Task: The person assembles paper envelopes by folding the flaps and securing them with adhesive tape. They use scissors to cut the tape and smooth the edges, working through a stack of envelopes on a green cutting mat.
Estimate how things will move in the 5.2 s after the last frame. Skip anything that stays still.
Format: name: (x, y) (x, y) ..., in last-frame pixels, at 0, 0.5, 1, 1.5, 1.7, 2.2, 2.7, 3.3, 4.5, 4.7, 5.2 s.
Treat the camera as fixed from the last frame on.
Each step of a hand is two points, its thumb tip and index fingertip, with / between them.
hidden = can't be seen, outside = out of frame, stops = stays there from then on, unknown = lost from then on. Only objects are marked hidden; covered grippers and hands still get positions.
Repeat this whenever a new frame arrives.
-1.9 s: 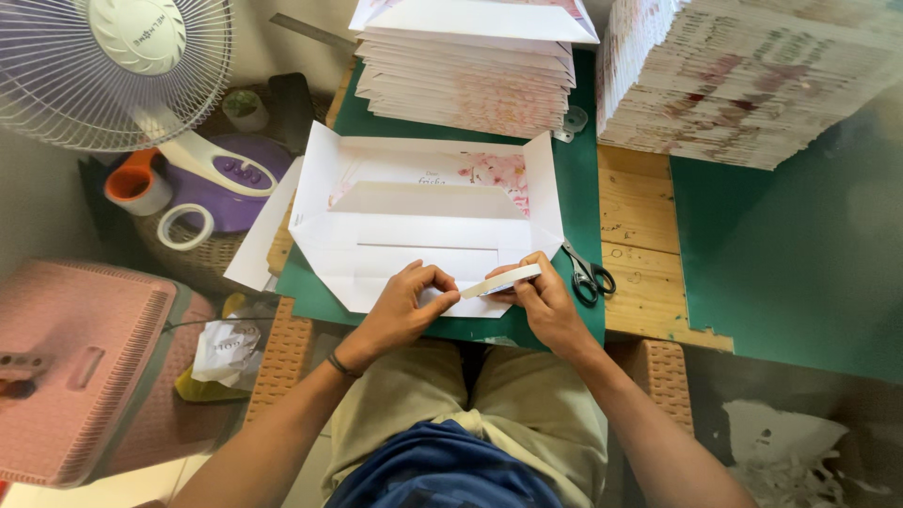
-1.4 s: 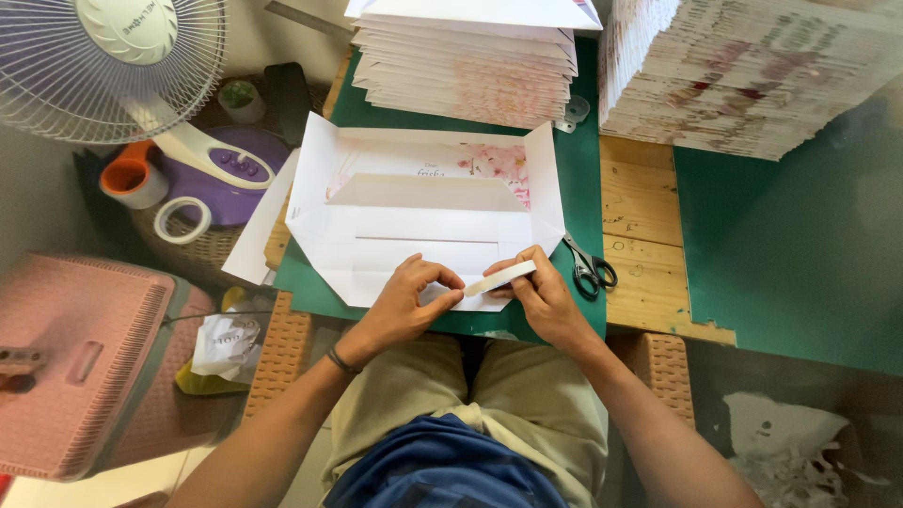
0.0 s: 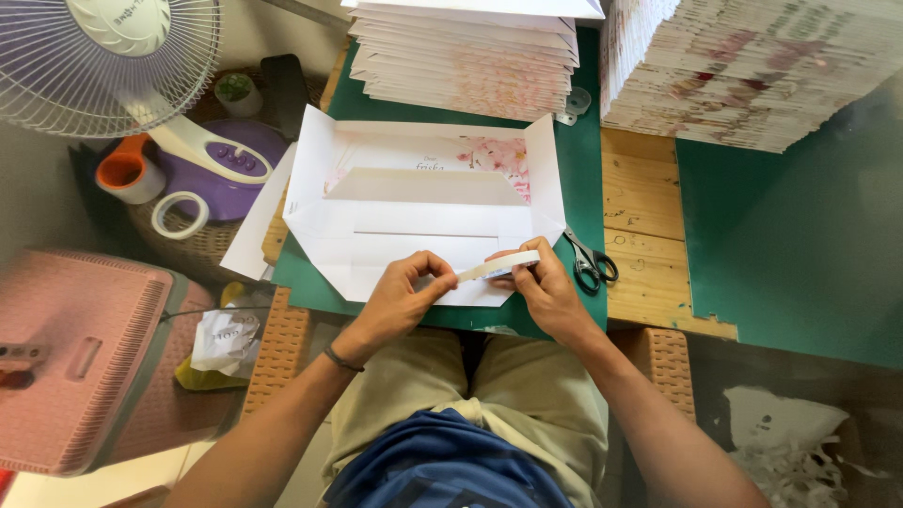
thin white tape roll: (509, 264) (506, 303) (524, 313) (522, 311) (527, 311) (558, 314) (561, 321) (552, 331) (525, 263) (524, 260) (521, 273)
black-handled scissors: (587, 260) (587, 260) (587, 260) (587, 260) (587, 260) (587, 260) (587, 260) (587, 260) (616, 255) (624, 229) (571, 268)
left hand: (451, 280)/(451, 282) (353, 269)/(351, 267) (347, 285)/(342, 283) (345, 288)/(338, 288) (349, 294)/(343, 286) (349, 298)/(321, 277) (351, 299)/(323, 269) (505, 328)/(504, 304) (506, 253)/(496, 290) (505, 251)/(492, 287) (507, 255)/(494, 280)
right hand: (515, 260)/(514, 261) (508, 275)/(504, 271) (509, 290)/(501, 289) (506, 287)/(498, 287) (509, 289)/(501, 289) (539, 294)/(528, 292) (540, 303)/(524, 298) (534, 308)/(523, 287) (637, 272)/(627, 255) (641, 256)/(634, 221) (605, 272)/(578, 256)

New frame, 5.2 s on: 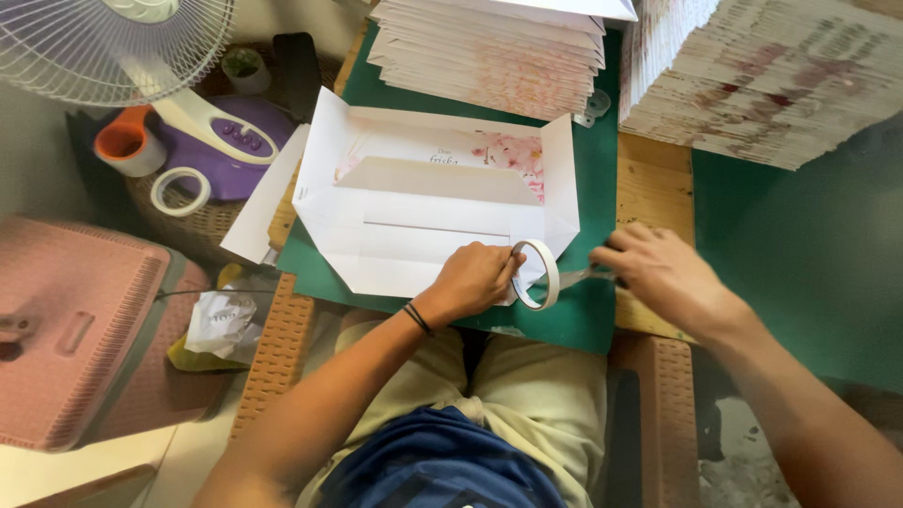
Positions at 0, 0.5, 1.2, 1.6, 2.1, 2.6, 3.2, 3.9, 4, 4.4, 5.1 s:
white floral paper envelope: (437, 202) (434, 206) (434, 204) (433, 200) (425, 199) (448, 239) (448, 236) (450, 235) (450, 234) (453, 237) (430, 191)
thin white tape roll: (533, 274) (536, 269) (540, 270) (535, 342) (581, 284) (617, 219) stops
black-handled scissors: (590, 274) (587, 269) (563, 276) (624, 240) (585, 250) stops
left hand: (524, 255)/(507, 278) (524, 251)/(513, 279) (526, 253)/(516, 271) (517, 314)/(514, 307) (491, 260)/(473, 238) (410, 272)/(374, 217) (410, 273)/(368, 219) (403, 273)/(376, 233) (403, 272)/(377, 235) (404, 275)/(376, 232) (375, 217)/(356, 179)
right hand: (620, 280)/(593, 261) (618, 269)/(592, 253) (594, 267)/(575, 261) (629, 267)/(641, 246) (560, 283)/(564, 282) (436, 228)/(425, 197) (372, 195)/(375, 198) (375, 215)/(397, 205) (377, 210)/(391, 202) (395, 201)/(405, 202) (414, 290)/(398, 263)

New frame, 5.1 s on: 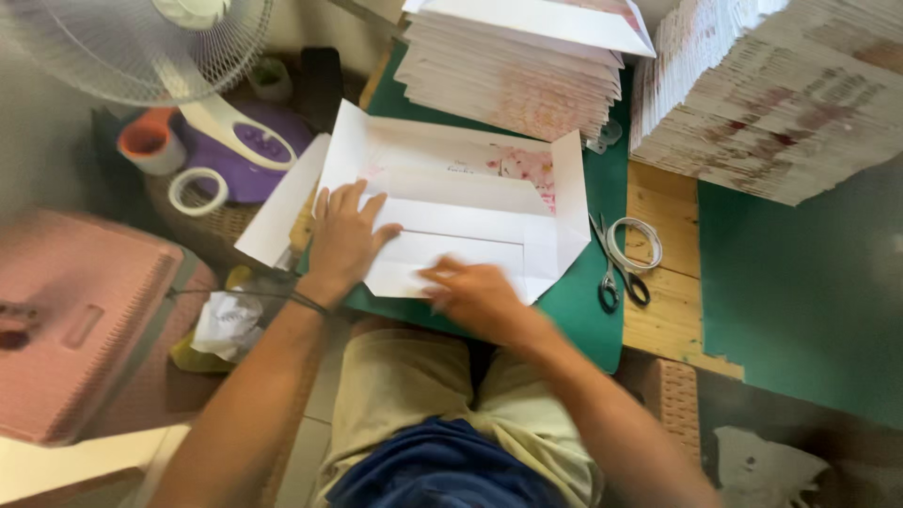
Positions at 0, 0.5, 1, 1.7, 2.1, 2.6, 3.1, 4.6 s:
right hand: (435, 302)/(422, 275) (383, 313)/(370, 289) (378, 308)/(379, 297) (375, 301)/(379, 291) (376, 296)/(379, 288) (378, 297)/(381, 290) (375, 296)/(381, 286) (382, 304)/(381, 289)

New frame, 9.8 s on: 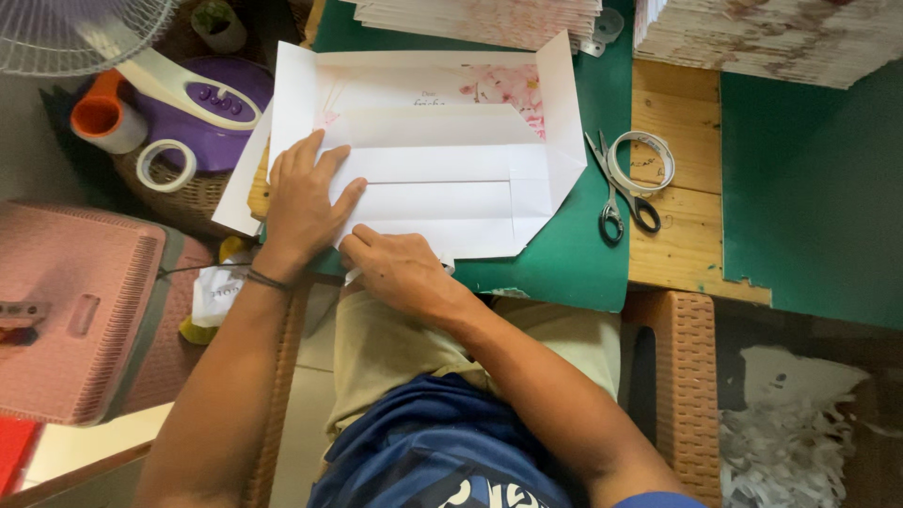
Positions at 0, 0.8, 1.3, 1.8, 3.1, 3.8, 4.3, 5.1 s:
white rectangular card strip: (241, 178) (241, 178) (241, 178) (241, 178) (251, 153) (431, 197) (426, 187) (426, 191)
left hand: (361, 185)/(344, 148) (363, 185)/(345, 148) (366, 190)/(346, 153) (358, 188)/(337, 151) (247, 213)/(219, 192) (326, 193)/(317, 166) (337, 205)/(323, 172) (382, 225)/(369, 201)
right hand: (355, 264)/(353, 256) (355, 265)/(351, 255) (447, 221)/(442, 228) unknown

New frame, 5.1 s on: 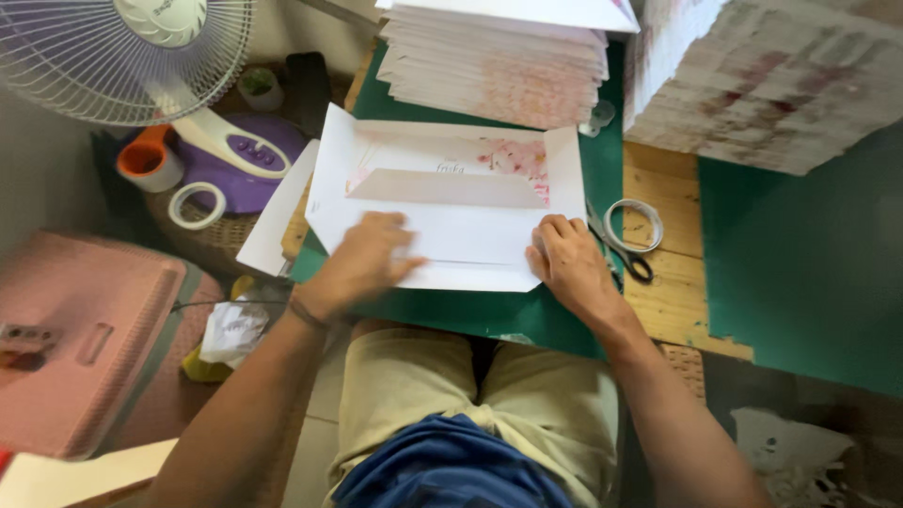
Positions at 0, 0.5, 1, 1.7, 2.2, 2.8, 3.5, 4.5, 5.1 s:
left hand: (415, 261)/(403, 239) (459, 270)/(437, 237) (452, 268)/(428, 242) (373, 205)/(376, 194) (353, 224)/(366, 205) (381, 224)/(374, 199) (387, 230)/(375, 216) (430, 239)/(392, 182) (415, 243)/(382, 191)
right hand: (535, 247)/(541, 238) (531, 239)/(541, 188) (494, 264)/(479, 259) (394, 255)/(410, 255) (388, 264)/(410, 262) (391, 254)/(413, 261) (426, 247)/(427, 238) (471, 241)/(489, 207) (499, 266)/(519, 207)

